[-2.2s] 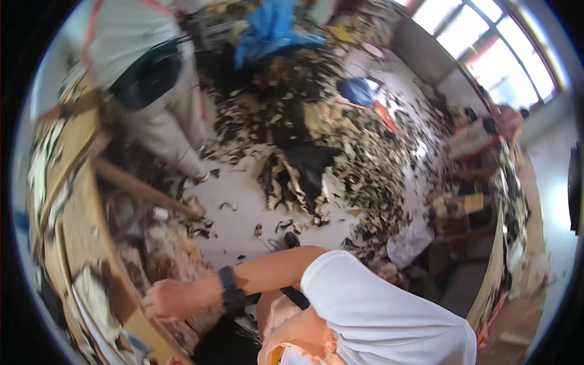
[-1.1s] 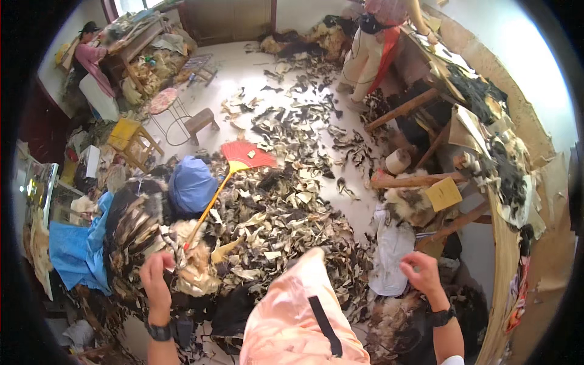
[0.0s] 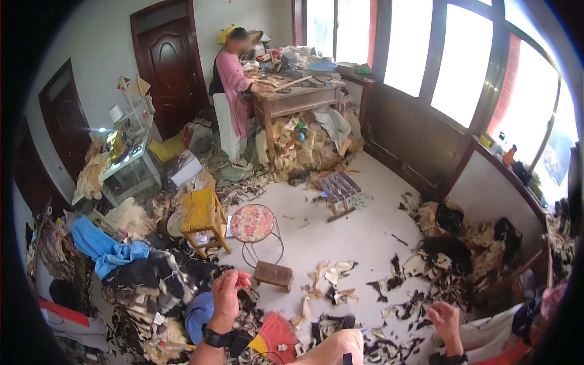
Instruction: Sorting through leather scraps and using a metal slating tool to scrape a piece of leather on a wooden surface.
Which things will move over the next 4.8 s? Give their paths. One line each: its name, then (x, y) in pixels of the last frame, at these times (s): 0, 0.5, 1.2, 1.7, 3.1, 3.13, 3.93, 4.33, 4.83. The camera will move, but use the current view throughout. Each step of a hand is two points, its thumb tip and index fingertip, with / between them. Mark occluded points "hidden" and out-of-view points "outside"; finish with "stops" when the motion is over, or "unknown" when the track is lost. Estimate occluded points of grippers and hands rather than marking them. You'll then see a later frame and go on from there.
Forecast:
left hand: (234, 271)/(246, 276) (230, 202)/(238, 202) (245, 132)/(249, 133) (240, 96)/(242, 97) (234, 88)/(237, 88) (235, 88)/(237, 88) (249, 82)/(249, 84) (257, 86)/(255, 87) (238, 82)/(238, 83)
right hand: (430, 310)/(431, 310) (331, 152)/(328, 157) (290, 108)/(287, 110) (260, 90)/(258, 91) (250, 88)/(254, 85) (250, 87)/(254, 85) (272, 83)/(275, 86) stops

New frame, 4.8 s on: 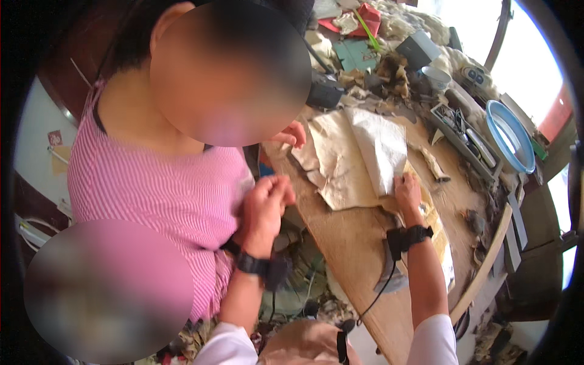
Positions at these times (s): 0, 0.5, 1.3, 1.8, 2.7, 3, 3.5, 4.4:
worn yellow pattern sheet with white backing: (391, 162) (393, 160) (392, 157) (391, 180) hidden hidden hidden hidden
left hand: (286, 182)/(286, 182) (271, 179)/(275, 184) (264, 167)/(269, 167) (311, 265)/(313, 260) outside outside unknown
right hand: (398, 176)/(402, 178) (396, 177)/(401, 179) (397, 174)/(400, 177) (414, 198)/(417, 196) outside outside unknown

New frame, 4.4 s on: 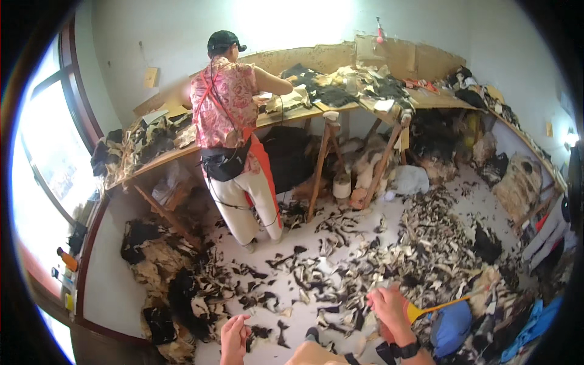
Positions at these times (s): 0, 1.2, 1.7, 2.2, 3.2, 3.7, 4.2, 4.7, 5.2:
shiny metal slating tool: hidden hidden hidden hidden (534, 149) (534, 149) (533, 151) (541, 158) (549, 176)
left hand: (238, 318)/(244, 319) (399, 151)/(401, 155) (442, 130)/(443, 133) (463, 123)/(464, 126) (507, 137)/(506, 139) (519, 135)/(519, 137) (527, 139)/(527, 141) (528, 141)/(528, 143) (533, 147)/(533, 149)
right hand: (372, 295)/(368, 300) (461, 193)/(456, 198) (480, 174)/(475, 178) (495, 154)/(491, 156) (519, 164)/(517, 166) (530, 154)/(529, 156) (532, 153)/(533, 153) (540, 158)/(541, 159) (548, 176)/(549, 176)

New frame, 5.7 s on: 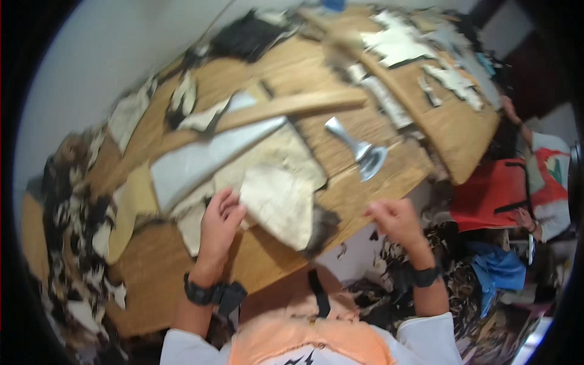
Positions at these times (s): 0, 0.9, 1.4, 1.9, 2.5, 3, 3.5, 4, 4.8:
yellow pattern sheet with blue characters and white backing: (187, 169) (187, 169) (187, 169) (187, 169) (187, 169) (194, 170) (192, 168) (208, 184) (208, 180)
cream leather piece with dark fur edge: (279, 205) (317, 322) (256, 309) (280, 308) (295, 301) (344, 164) (355, 154) (291, 236) (292, 268)
long wooden straightedge: (269, 109) (269, 109) (269, 109) (269, 109) (269, 109) (233, 127) (263, 89) (284, 89) (284, 89)
left hand: (242, 208)/(233, 192) (294, 306)/(299, 302) (231, 203)/(233, 186) (239, 197)/(249, 188) (165, 202)/(165, 189) (170, 191)/(173, 184) (173, 206)/(177, 198) (196, 244)/(205, 237) (194, 245)/(203, 234)
right hand: (371, 205)/(366, 216) (346, 310)/(342, 304) (238, 266)/(251, 267) (274, 276)/(280, 276) (284, 265)/(293, 269) (316, 119)/(310, 95) (332, 107)/(342, 100) (277, 199)/(265, 177) (282, 231)/(282, 225)

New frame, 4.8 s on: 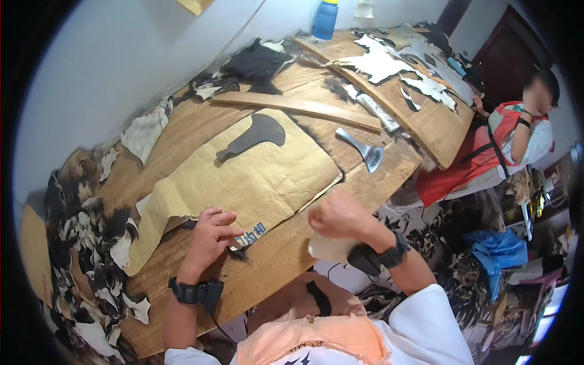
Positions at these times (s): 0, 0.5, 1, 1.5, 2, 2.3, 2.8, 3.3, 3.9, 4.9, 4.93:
yellow pattern sheet with blue characters and white backing: (242, 182) (224, 171) (249, 183) (237, 188) (236, 191) (236, 191) (236, 180) (226, 168) (233, 154) (243, 182) (240, 183)
cream leather piece with dark fur edge: (330, 248) (344, 257) (356, 286) (352, 283) (340, 250) (338, 249) (334, 248) (316, 246) (321, 252) (345, 236) (351, 227)
left hand: (229, 244)/(240, 231) (199, 198)/(204, 201) (228, 244)/(235, 237) (232, 242)/(237, 236) (236, 253)/(241, 245) (236, 258)/(240, 248) (217, 230)/(219, 225) (198, 210)/(200, 208) (220, 239)/(224, 233) (259, 250)/(254, 219) (257, 250)/(252, 220)
right hand: (317, 218)/(315, 216) (340, 237)/(336, 238) (346, 274)/(347, 274) (343, 268)/(340, 270) (332, 241)/(329, 246) (330, 242)/(331, 245) (319, 236)/(318, 240) (301, 233)/(299, 229) (306, 237)/(301, 237) (326, 218)/(332, 216) (331, 205)/(337, 205)

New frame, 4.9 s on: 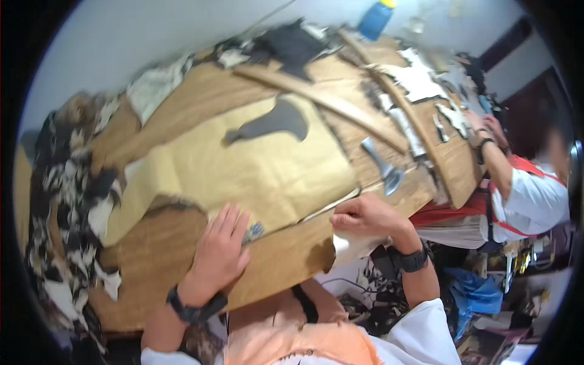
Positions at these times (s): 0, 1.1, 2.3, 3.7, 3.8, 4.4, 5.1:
yellow pattern sheet with blue characters and white backing: (242, 171) (228, 150) (205, 155) stops
cream leather piece with dark fur edge: (352, 247) (405, 185) (290, 296) (275, 252) (275, 251) (270, 250) (265, 244)
long wooden straightedge: (327, 99) (312, 90) (305, 124) stops
left hand: (244, 249)/(246, 216) (195, 157)/(182, 142) (210, 244)/(212, 229) (255, 271)/(252, 269) (256, 274)/(251, 272) (244, 266)/(237, 272) (237, 258)/(233, 268)
right hand: (337, 220)/(342, 219) (392, 144)/(392, 124) (279, 280)/(281, 263) (271, 197)/(274, 192) (273, 193)/(276, 188) (283, 206)/(283, 203) (315, 182)/(320, 175)

